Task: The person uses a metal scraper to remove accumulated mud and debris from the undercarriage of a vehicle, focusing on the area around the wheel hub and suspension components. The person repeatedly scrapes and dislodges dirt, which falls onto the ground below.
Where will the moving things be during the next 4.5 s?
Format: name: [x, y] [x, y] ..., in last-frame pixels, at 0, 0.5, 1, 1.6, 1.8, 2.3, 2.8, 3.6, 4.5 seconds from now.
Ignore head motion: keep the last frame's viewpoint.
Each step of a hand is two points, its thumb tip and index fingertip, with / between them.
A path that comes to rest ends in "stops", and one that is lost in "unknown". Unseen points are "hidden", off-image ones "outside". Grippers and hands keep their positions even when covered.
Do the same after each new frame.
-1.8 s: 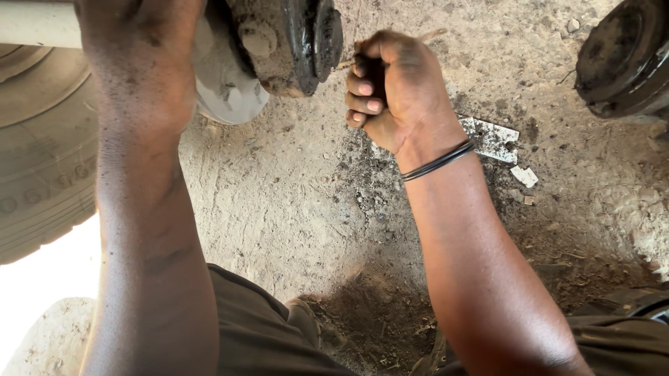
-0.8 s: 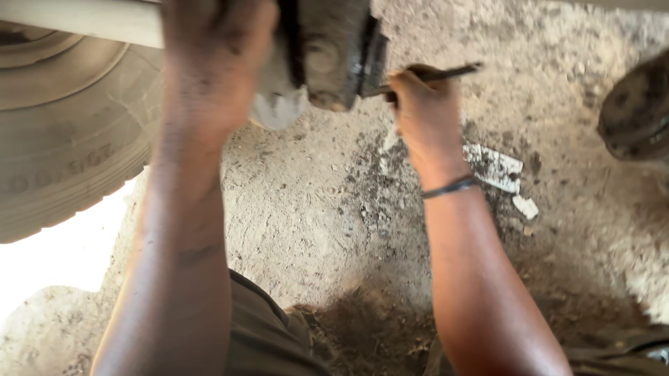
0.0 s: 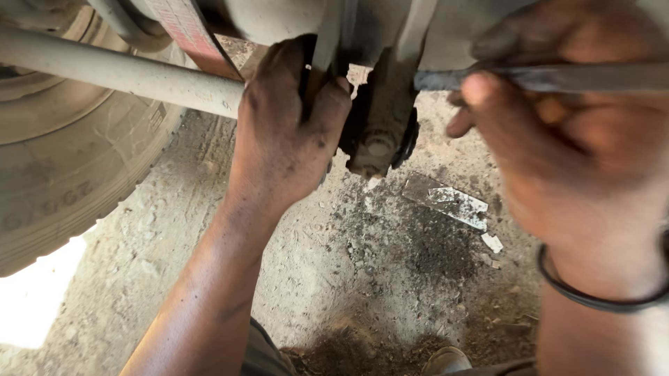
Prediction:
flat metal scraper: [544, 78] [530, 80] [522, 72] [527, 107] [528, 103] [520, 89] [525, 80] [518, 115] [529, 77]
left hand: [328, 77]/[326, 76] [320, 63]/[325, 84] [311, 61]/[327, 55] [316, 55]/[327, 49] [318, 55]/[329, 57] [315, 59]/[329, 59] [317, 61]/[327, 56] [320, 58]/[326, 52] [318, 59]/[324, 47]
right hand: [500, 71]/[503, 61] [491, 71]/[478, 79] [480, 67]/[476, 84] [480, 92]/[489, 106] [481, 80]/[482, 94] [470, 99]/[467, 117] [476, 72]/[475, 105] [489, 114]/[488, 121] [483, 81]/[480, 92]

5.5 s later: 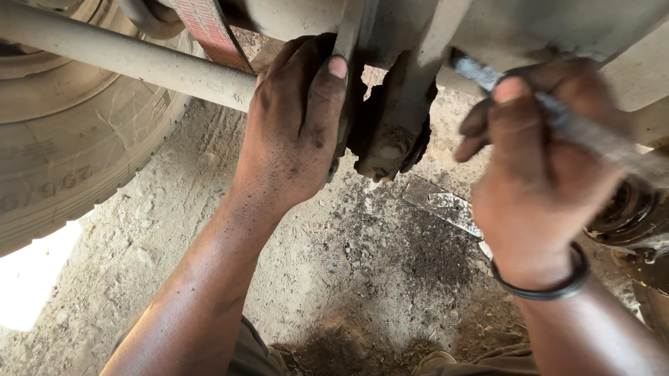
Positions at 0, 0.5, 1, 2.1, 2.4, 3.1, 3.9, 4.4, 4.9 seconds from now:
flat metal scraper: [549, 111] [502, 136] [511, 135] [511, 170] [493, 193] [509, 193] [517, 176] [499, 205] [493, 201]
left hand: [333, 61]/[338, 76] [329, 57]/[335, 79] [330, 59]/[333, 79] [330, 65]/[336, 77] [328, 60]/[337, 67] [331, 64]/[339, 60] [329, 64]/[336, 54] [325, 60]/[332, 60] [323, 68]/[335, 65]
right hand: [522, 83]/[510, 87] [491, 98]/[479, 105] [482, 96]/[475, 139] [482, 141]/[463, 162] [463, 162]/[454, 170] [455, 162]/[453, 168] [473, 157]/[475, 179] [414, 164]/[425, 173] [427, 172]/[434, 185]

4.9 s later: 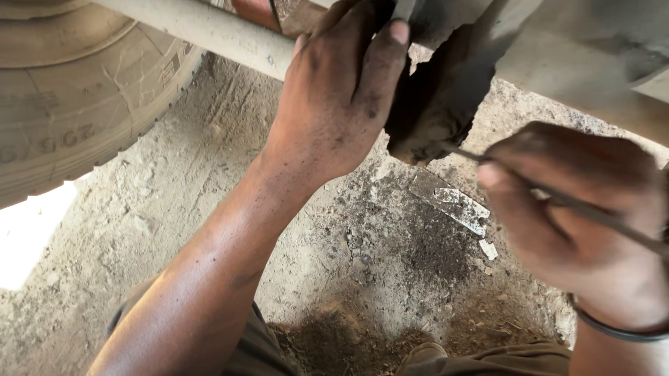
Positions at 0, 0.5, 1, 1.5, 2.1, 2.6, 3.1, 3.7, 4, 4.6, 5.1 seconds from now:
flat metal scraper: [554, 194] [540, 201] [539, 194] [548, 198] [557, 148] [580, 84] [582, 77] [548, 104] [573, 136] [479, 131] [485, 77]
left hand: [390, 32]/[392, 34] [389, 26]/[391, 29] [396, 28]/[389, 36] [383, 15]/[378, 23] [386, 22]/[384, 21] [376, 19]/[381, 21] [373, 14]/[373, 19] [380, 20]/[392, 24] outside [393, 17]/[381, 48] outside/[371, 22]
right hand: [482, 158]/[485, 174] [492, 165]/[489, 174] [487, 171]/[485, 182] [483, 166]/[479, 183] [514, 134]/[504, 148] [541, 70]/[529, 86] [558, 97]/[557, 91] [494, 72]/[504, 70] [525, 114]/[536, 114] [517, 60]/[519, 92] [498, 18]/[491, 70]

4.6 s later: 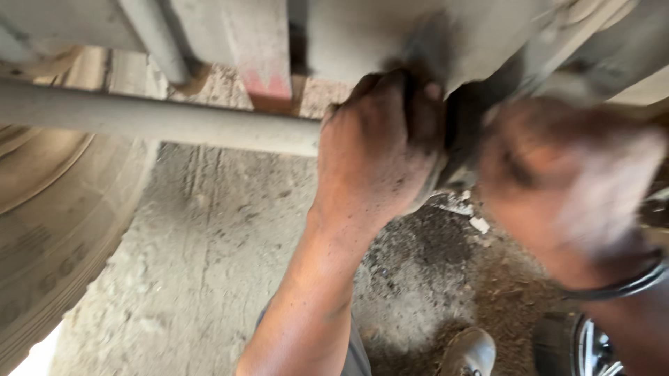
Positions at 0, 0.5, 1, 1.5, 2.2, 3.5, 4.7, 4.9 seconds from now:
flat metal scraper: [512, 162] [527, 133] [584, 101] [591, 74] [544, 103] [538, 44] [643, 159] [656, 195]
left hand: [438, 101]/[416, 118] [417, 80]/[408, 102] [407, 88]/[404, 98] [398, 100]/[397, 89] [404, 99]/[400, 92] [401, 94]/[400, 92] [396, 97]/[408, 112] [386, 99]/[405, 115]
right hand: [528, 108]/[534, 128] [528, 93]/[529, 127] [527, 105]/[535, 116] [554, 82]/[575, 85] [500, 98]/[513, 99] [530, 76]/[534, 75] [619, 165]/[620, 180] [595, 186]/[598, 215]

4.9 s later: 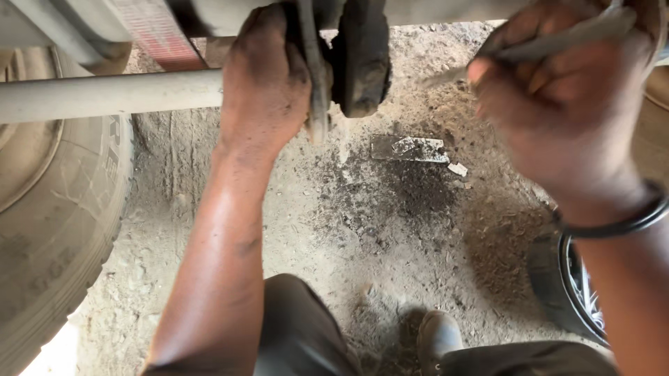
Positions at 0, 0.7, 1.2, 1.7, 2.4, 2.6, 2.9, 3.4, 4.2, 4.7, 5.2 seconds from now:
flat metal scraper: [523, 52] [504, 67] [520, 81] [469, 138] [436, 173] [420, 177] [404, 180] [394, 183] [418, 176] [418, 169] [418, 170]
left hand: [279, 38]/[305, 51] [282, 49]/[305, 58] [298, 69]/[333, 83] [268, 85]/[282, 58] [277, 69]/[283, 48] [277, 67]/[281, 56] [290, 63]/[295, 60] [289, 70]/[293, 66] [293, 60]/[302, 65] [289, 66]/[298, 62] [285, 69]/[294, 58]
right hand: [470, 62]/[482, 91] [483, 65]/[485, 65] [510, 78]/[510, 89] [465, 132]/[450, 124] [418, 166]/[402, 160] [423, 179]/[407, 172] [404, 174]/[386, 171] [397, 178]/[381, 175] [412, 173]/[397, 168] [412, 165]/[394, 162] [405, 167]/[391, 161]

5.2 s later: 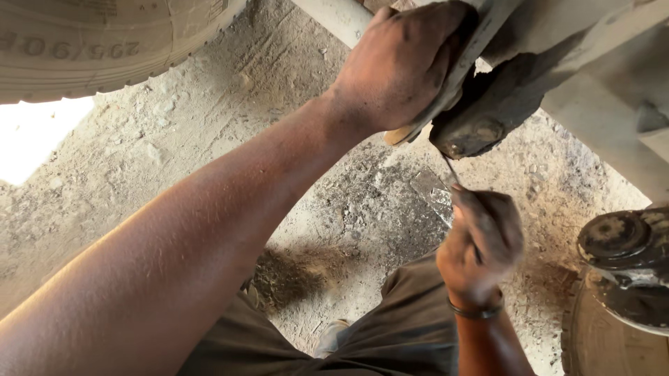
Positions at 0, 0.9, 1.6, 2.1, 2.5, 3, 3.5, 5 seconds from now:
flat metal scraper: [464, 207] [502, 192] [473, 179] [495, 174] [496, 172] [489, 171] [493, 175] [500, 185]
left hand: [455, 29]/[468, 29] [451, 27]/[461, 45] [460, 26]/[486, 37] [464, 26]/[491, 26] [459, 28]/[494, 26] [463, 25]/[493, 25] [457, 27]/[484, 23] [466, 29]/[493, 23]
right hand: [456, 195]/[451, 181] [498, 183]/[494, 174] [475, 183]/[475, 174] [507, 176]/[498, 162] [508, 174]/[496, 165] [505, 174]/[498, 169] [505, 176]/[495, 173] [516, 173]/[510, 173]

